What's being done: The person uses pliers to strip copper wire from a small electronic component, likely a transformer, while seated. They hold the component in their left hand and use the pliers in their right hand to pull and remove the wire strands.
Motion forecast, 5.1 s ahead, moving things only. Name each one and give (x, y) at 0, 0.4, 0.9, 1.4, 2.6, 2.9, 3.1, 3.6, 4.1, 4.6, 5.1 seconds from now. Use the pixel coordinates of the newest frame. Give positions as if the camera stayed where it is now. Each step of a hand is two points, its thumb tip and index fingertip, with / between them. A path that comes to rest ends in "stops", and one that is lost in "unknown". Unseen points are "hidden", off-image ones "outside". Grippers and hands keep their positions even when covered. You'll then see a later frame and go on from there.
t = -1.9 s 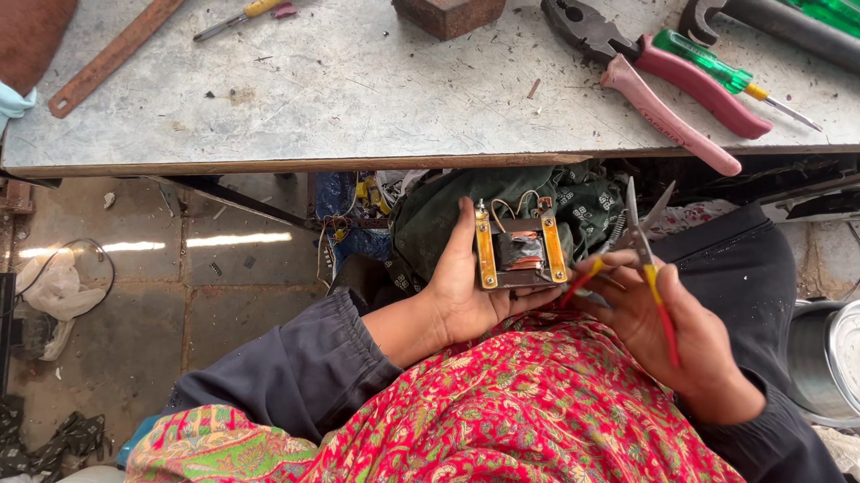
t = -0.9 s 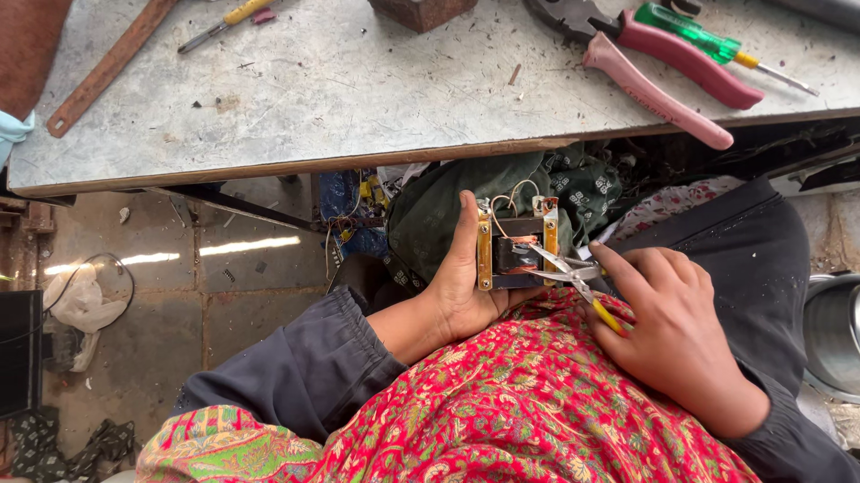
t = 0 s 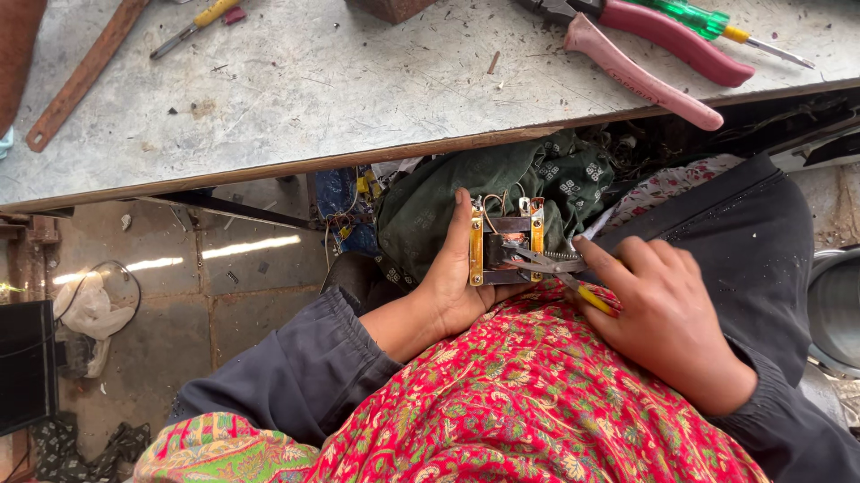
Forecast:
pointed pliers with yellow and red handles: (575, 276) (575, 276) (574, 275) (580, 266) (553, 288) (584, 284) (574, 283) (551, 288) (565, 276) (567, 277) (582, 289)
left hand: (455, 194)/(527, 219) (450, 194)/(521, 217) (441, 200)/(515, 215) (439, 200)/(515, 213) (470, 210)/(533, 234) (457, 203)/(524, 224) (459, 204)/(522, 224) (473, 205)/(533, 231) (432, 197)/(526, 209) (437, 202)/(512, 207) (449, 201)/(518, 211)
right hand: (587, 303)/(583, 245) (578, 300)/(584, 238) (581, 304)/(587, 244) (588, 289)/(600, 248) (554, 313)/(576, 292) (587, 307)/(611, 298) (581, 308)/(604, 295) (570, 306)/(583, 290) (556, 307)/(595, 283) (558, 309)/(587, 290) (564, 320)/(567, 305)

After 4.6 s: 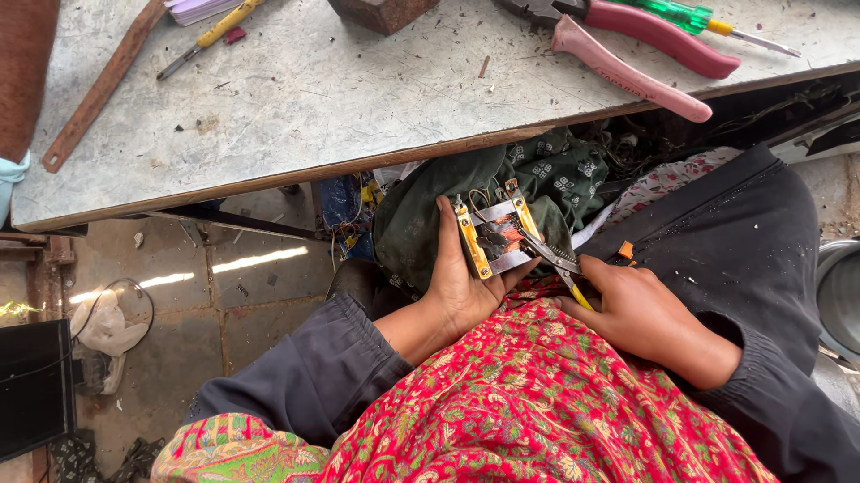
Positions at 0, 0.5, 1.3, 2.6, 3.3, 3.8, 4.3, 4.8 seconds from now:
pointed pliers with yellow and red handles: (568, 274) (584, 284) (570, 260) (567, 285) (568, 285) (566, 288) (596, 279) (574, 287)
left hand: (436, 202)/(511, 205) (448, 201)/(516, 209) (451, 217)/(512, 208) (462, 216)/(531, 219) (453, 223)/(511, 215) (458, 220)/(512, 218) (446, 217)/(493, 213) (466, 224)/(499, 223)
right hand: (561, 306)/(589, 286) (567, 316)/(570, 302) (562, 291)/(593, 264) (556, 324)/(601, 298) (577, 332)/(581, 266) (574, 347)/(588, 276) (595, 336)/(622, 250) (575, 338)/(593, 261)

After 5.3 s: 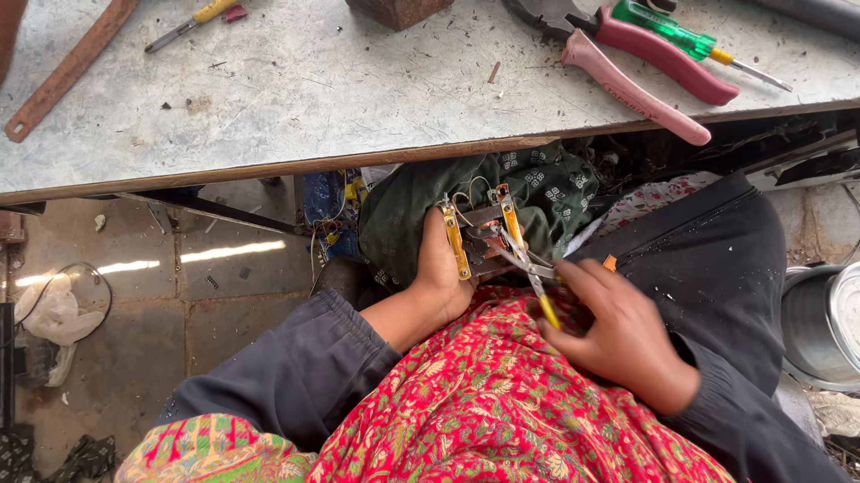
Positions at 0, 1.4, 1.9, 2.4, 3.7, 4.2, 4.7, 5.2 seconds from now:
small transformer with copper coil and brass brackets: (485, 239) (503, 255) (506, 266) (506, 272) (499, 246) (487, 253) (475, 265) (472, 260)
pointed pliers with yellow and red handles: (543, 280) (612, 260) (580, 277) (582, 280) (587, 278) (567, 304) (544, 307) (518, 307)
left hand: (444, 205)/(499, 211) (479, 209)/(524, 231) (492, 220)/(530, 241) (496, 224)/(531, 248) (470, 202)/(530, 224) (456, 212)/(512, 224) (445, 227)/(488, 233) (440, 239)/(467, 235)
right hand: (550, 329)/(563, 267) (613, 300)/(614, 235) (585, 304)/(586, 245) (592, 308)/(588, 254) (588, 307)/(602, 261) (567, 330)/(562, 307) (539, 326)/(527, 257) (521, 323)/(486, 262)

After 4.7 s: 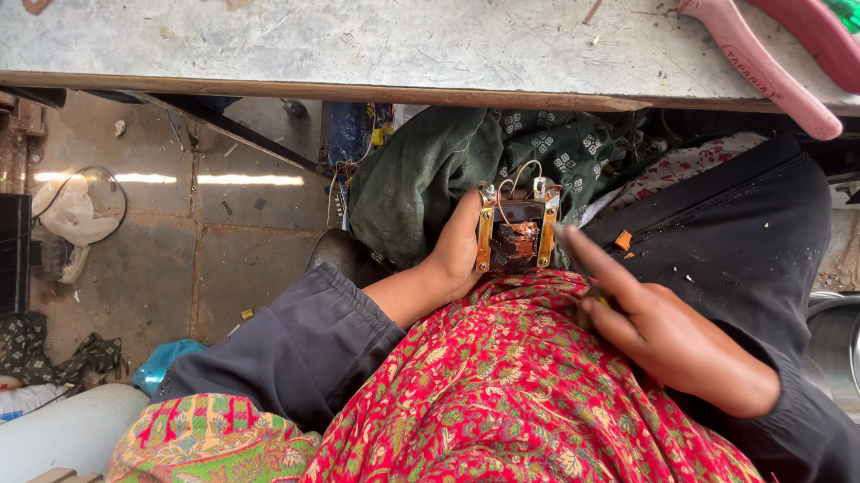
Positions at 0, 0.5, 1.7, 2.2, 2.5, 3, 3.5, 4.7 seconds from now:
small transformer with copper coil and brass brackets: (516, 233) (511, 227) (505, 231) (511, 225) (496, 211) (494, 235) (514, 235) (503, 217)
pointed pliers with yellow and red handles: (591, 290) (566, 287) (558, 297) (565, 293) (553, 314) (563, 323) (556, 311) (552, 303)
left hand: (489, 188)/(537, 199) (479, 199)/(510, 198) (483, 182)/(538, 188) (479, 189)/(524, 182) (464, 161)/(535, 162) (457, 175)/(528, 184) (486, 197)/(544, 196) (469, 176)/(523, 189)
right hand: (583, 310)/(578, 232) (566, 306)/(535, 232) (561, 331)/(525, 246) (563, 318)/(540, 231) (546, 334)/(515, 261) (562, 352)/(534, 287) (556, 338)/(538, 263) (550, 332)/(526, 256)

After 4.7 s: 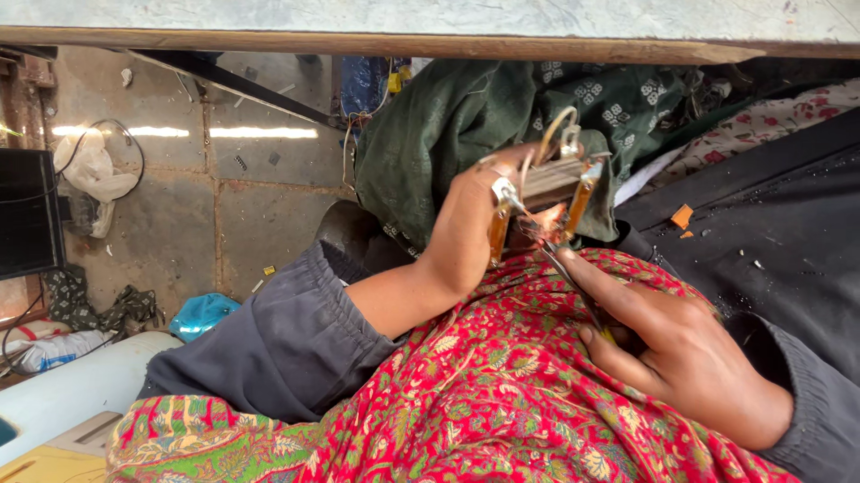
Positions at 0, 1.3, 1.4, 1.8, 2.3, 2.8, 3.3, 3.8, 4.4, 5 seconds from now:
small transformer with copper coil and brass brackets: (540, 212) (529, 209) (534, 210) (534, 209) (532, 211) (550, 230) (535, 219) (540, 223) (476, 230) (456, 298)
pointed pliers with yellow and red handles: (594, 311) (594, 314) (595, 310) (589, 315) (596, 311) (601, 305) (597, 315) (602, 307) (588, 339) (560, 356)
left hand: (501, 163)/(565, 178) (480, 150)/(550, 167) (483, 153)/(541, 166) (489, 154)/(537, 166) (497, 150)/(559, 166) (520, 185)/(567, 190) (505, 170)/(551, 179) (510, 178)/(554, 182) (418, 157)/(523, 164) (404, 252)/(498, 247)
right hand: (590, 345)/(566, 256) (590, 348)/(564, 258) (591, 345)/(566, 251) (594, 349)/(549, 257) (592, 345)/(563, 252) (592, 337)/(570, 235) (593, 346)/(559, 246) (592, 341)/(563, 241) (585, 386)/(548, 305) (572, 396)/(515, 324)

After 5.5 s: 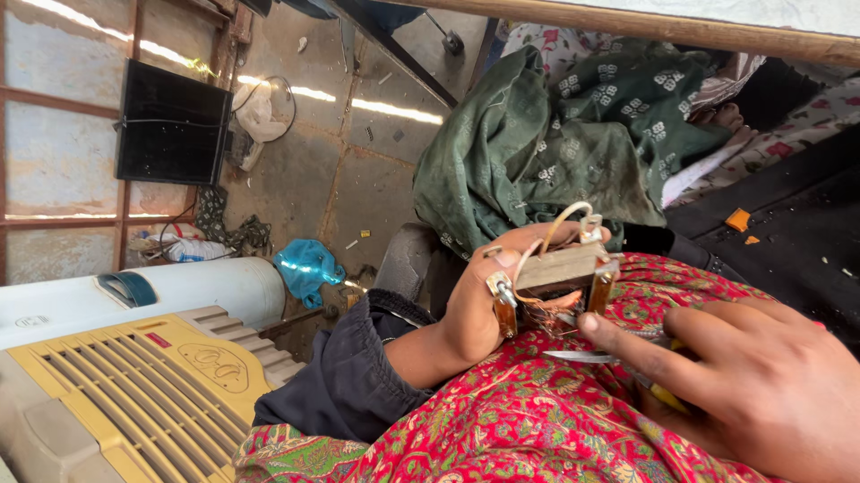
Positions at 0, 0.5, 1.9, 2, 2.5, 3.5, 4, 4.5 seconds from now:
small transformer with copper coil and brass brackets: (554, 284) (538, 287) (486, 254) (505, 254) (523, 258) (486, 258) (516, 266) (525, 269)
pointed pliers with yellow and red handles: (648, 368) (644, 369) (635, 366) (631, 373) (622, 348) (628, 339) (625, 354) (610, 368)
left hand: (513, 250)/(591, 236) (490, 227)/(579, 236) (429, 216)/(517, 188) (450, 221)/(533, 190) (470, 237)/(543, 196) (425, 217)/(509, 198) (468, 223)/(546, 209) (472, 228)/(552, 213)
right hand: (650, 413)/(600, 328) (642, 397)/(593, 309) (637, 392)/(590, 305) (639, 406)/(593, 317) (619, 375)/(585, 297) (624, 372)/(593, 290) (618, 390)/(585, 300) (621, 397)/(565, 319)

